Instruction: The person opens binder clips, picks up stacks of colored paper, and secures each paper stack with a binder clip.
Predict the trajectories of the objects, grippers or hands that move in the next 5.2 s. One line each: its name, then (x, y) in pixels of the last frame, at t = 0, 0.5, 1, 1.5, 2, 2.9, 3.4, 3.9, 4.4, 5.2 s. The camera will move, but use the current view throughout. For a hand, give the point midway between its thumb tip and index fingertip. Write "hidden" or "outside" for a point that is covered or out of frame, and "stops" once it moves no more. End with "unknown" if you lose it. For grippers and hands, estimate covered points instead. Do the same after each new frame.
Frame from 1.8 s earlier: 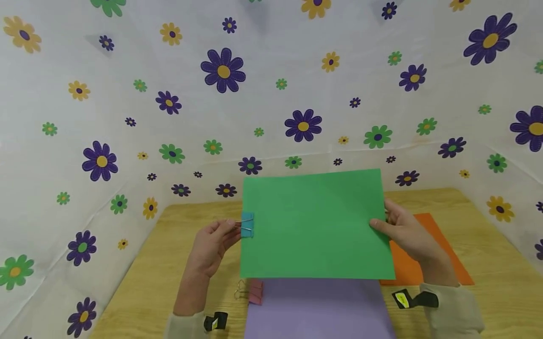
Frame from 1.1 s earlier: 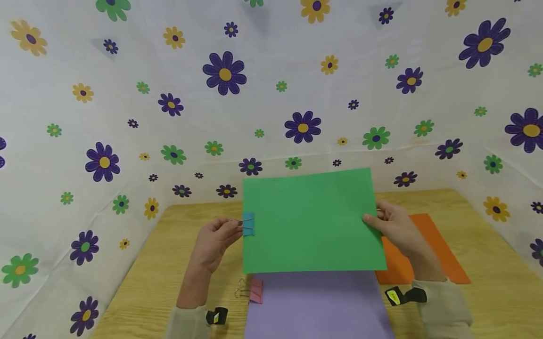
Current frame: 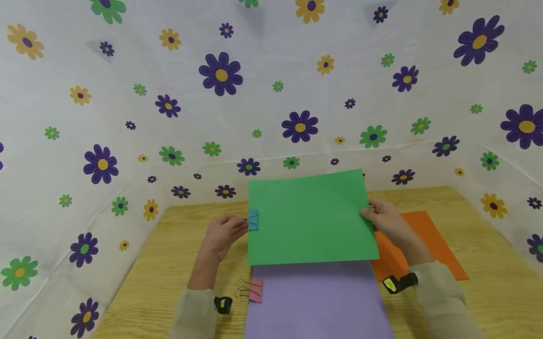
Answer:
blue binder clip: (253, 220) (255, 221) (257, 221) (257, 219) (260, 215) (263, 216) (261, 215) (261, 215) (262, 218) (261, 220)
left hand: (236, 214) (240, 214) (241, 214) (242, 212) (246, 209) (247, 209) (247, 209) (248, 208) (249, 211) (249, 213)

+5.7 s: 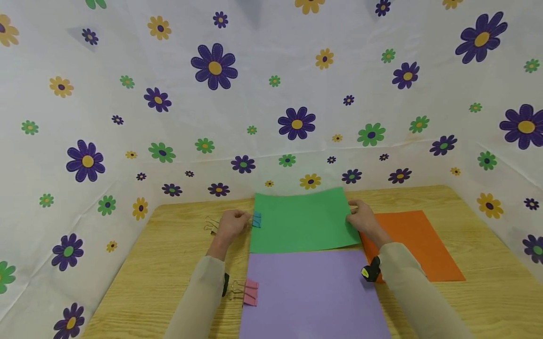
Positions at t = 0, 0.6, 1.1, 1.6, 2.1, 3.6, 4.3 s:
left hand: (242, 212) (240, 212) (236, 213) (237, 216) (240, 217) (232, 213) (232, 215)
right hand: (337, 208) (339, 204) (338, 206) (336, 209) (333, 218) (341, 215) (360, 208)

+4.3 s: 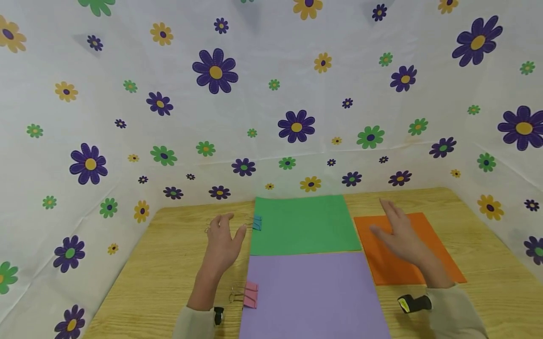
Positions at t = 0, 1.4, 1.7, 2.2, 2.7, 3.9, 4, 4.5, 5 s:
right hand: (360, 210) (379, 224) (383, 229) (384, 234) stops

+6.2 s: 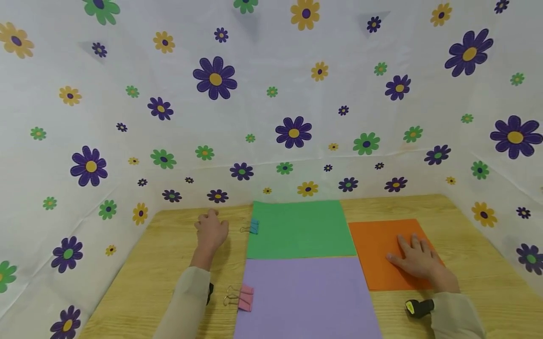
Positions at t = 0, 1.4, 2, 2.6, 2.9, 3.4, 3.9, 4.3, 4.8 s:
yellow binder clip: hidden (214, 234) (213, 234) (212, 226) (213, 226) (216, 226) (215, 227) (216, 226) (219, 223)
left hand: (215, 213) (200, 226) (200, 228) (197, 224) (201, 226) (204, 227) (205, 226) stops

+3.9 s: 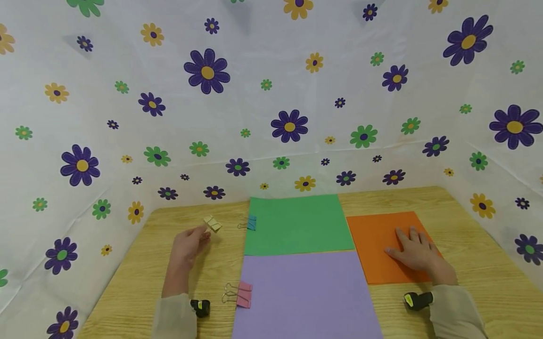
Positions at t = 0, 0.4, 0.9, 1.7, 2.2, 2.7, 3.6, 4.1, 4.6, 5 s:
yellow binder clip: (212, 224) (212, 223) (215, 220) (220, 214) stops
left hand: (201, 224) (202, 223) (204, 221) (205, 215) (204, 214) (204, 213) (201, 215) stops

